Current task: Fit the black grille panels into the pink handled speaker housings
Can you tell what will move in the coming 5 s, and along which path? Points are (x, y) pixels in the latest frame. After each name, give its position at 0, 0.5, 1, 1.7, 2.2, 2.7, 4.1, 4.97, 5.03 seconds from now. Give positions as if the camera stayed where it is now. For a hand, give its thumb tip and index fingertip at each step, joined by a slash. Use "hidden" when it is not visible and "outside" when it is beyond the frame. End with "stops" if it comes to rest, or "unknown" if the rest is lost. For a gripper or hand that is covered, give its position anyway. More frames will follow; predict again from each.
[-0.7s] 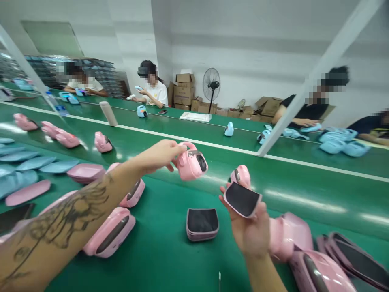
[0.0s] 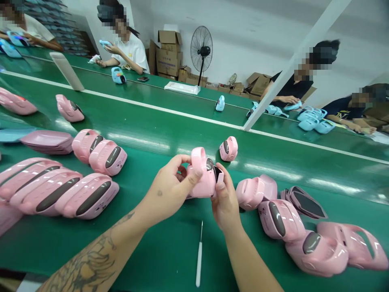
pink handled speaker housing: (201, 176) (193, 211) (175, 251) (176, 256) (177, 259) (178, 260) (185, 250) stops
pink-edged black grille panel: (219, 178) (213, 215) (188, 258) (190, 263) (189, 268) (191, 269) (196, 259) (193, 263) (193, 263)
left hand: (202, 175)/(198, 164) (209, 237)/(197, 195) (185, 252)/(184, 213) (189, 267)/(186, 220) (192, 268)/(187, 223) (193, 271)/(188, 222) (201, 244)/(192, 219) (201, 252)/(190, 219) (202, 257)/(191, 219)
right hand: (219, 179)/(216, 164) (226, 210)/(196, 194) outside/(191, 221) outside/(189, 228) outside/(188, 233) outside/(189, 235) outside/(196, 221) outside/(193, 225) (184, 290)/(193, 228)

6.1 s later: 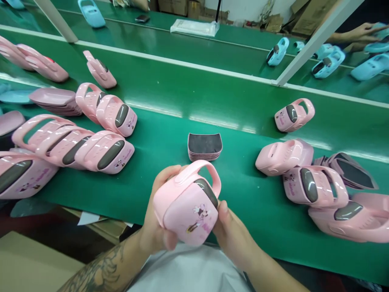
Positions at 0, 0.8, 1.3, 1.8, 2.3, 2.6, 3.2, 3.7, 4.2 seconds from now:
pink handled speaker housing: (185, 203) (205, 198) (201, 201) (203, 201) (200, 191) (215, 188) (225, 172) (227, 173) (227, 123)
pink-edged black grille panel: (193, 216) (204, 213) (199, 214) (200, 214) (199, 202) (214, 205) (220, 187) (228, 184) (220, 132)
left hand: (179, 239)/(179, 168) (202, 216)/(195, 173) (195, 220)/(192, 175) (190, 216)/(192, 176) (160, 172)/(192, 168) (172, 196)/(205, 166) (184, 167)/(212, 148) (234, 209)/(213, 146) (195, 131)/(192, 116)
right hand: (220, 202)/(191, 191) (223, 209)/(217, 180) (217, 225)/(216, 183) (217, 225)/(214, 185) unknown

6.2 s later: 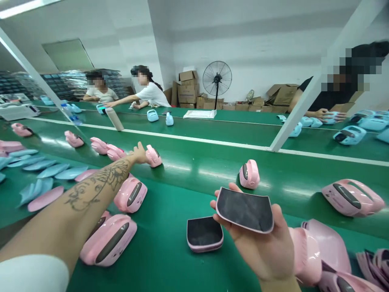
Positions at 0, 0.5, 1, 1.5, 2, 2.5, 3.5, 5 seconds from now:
pink handled speaker housing: (160, 157) (173, 154) (195, 230) (200, 237) (203, 236) (197, 256) outside outside
pink-edged black grille panel: (244, 210) (243, 213) (222, 244) (215, 250) (218, 253) (213, 277) outside outside
right hand: (277, 198)/(235, 188) (262, 204)/(238, 191) (232, 251)/(222, 207) (217, 261)/(217, 214) (223, 260)/(216, 215) outside/(214, 244) outside outside

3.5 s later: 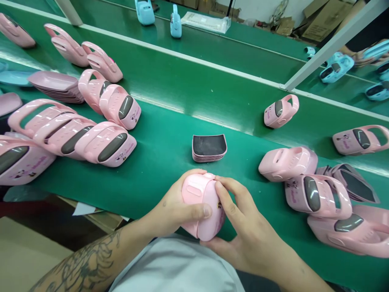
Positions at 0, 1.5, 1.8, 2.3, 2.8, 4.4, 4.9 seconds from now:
pink handled speaker housing: (198, 203) (200, 200) (200, 196) (200, 198) (197, 189) (214, 204) (217, 203)
pink-edged black grille panel: (211, 211) (210, 208) (212, 208) (211, 212) (202, 202) (211, 219) (215, 216)
left hand: (211, 212)/(208, 176) (217, 206)/(207, 175) (219, 223)/(203, 173) (217, 215)/(204, 175) unknown
right hand: (206, 229)/(213, 184) (200, 234)/(214, 177) (196, 234)/(215, 185) (195, 233)/(212, 189) (229, 215)/(201, 178) (239, 208)/(213, 189) (229, 218)/(229, 185)

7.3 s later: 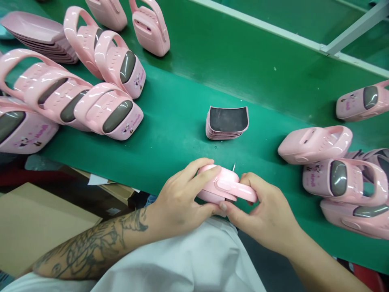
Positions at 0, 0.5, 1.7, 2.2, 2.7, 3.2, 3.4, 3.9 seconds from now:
pink handled speaker housing: (222, 185) (227, 186) (230, 192) (227, 190) (230, 194) (224, 153) (227, 161) (220, 191)
pink-edged black grille panel: (213, 197) (219, 198) (228, 208) (225, 196) (222, 182) (218, 165) (223, 174) hidden
left hand: (223, 199)/(223, 170) (235, 214)/(225, 166) (231, 224)/(236, 172) (234, 219)/(234, 173) (232, 219)/(233, 171) (181, 147)/(213, 128) (193, 164)/(195, 131) (219, 217)/(226, 165)
right hand: (222, 199)/(240, 202) (224, 201)/(245, 202) (234, 204)/(223, 179) (232, 204)/(225, 174) (233, 205)/(237, 176) (242, 213)/(240, 146) (238, 196)/(242, 151) (224, 207)/(227, 165)

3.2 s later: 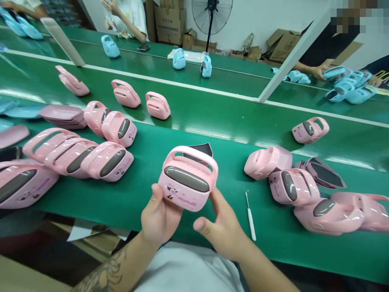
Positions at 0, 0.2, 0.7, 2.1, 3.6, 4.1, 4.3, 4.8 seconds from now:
pink handled speaker housing: (188, 178) (194, 184) (196, 212) (196, 201) (197, 170) (218, 102) (217, 110) (217, 108)
pink-edged black grille panel: (185, 187) (192, 194) hidden hidden (195, 183) hidden hidden hidden
pink handled speaker housing: (157, 105) (157, 105) (157, 105) (157, 105) (157, 105) (157, 105) (157, 105) (169, 106)
left hand: (158, 179)/(182, 163) (169, 190)/(171, 166) (198, 238)/(200, 189) (204, 215)/(200, 186) (161, 149)/(193, 157) (175, 129)/(183, 130) (189, 148)/(191, 139) (191, 143)/(198, 148)
right hand: (196, 216)/(201, 172) (198, 207)/(205, 175) (202, 226)/(198, 189) (201, 204)/(195, 180) (223, 179)/(212, 163) (219, 104)/(223, 105) (221, 110)/(226, 110) (177, 106)/(181, 103)

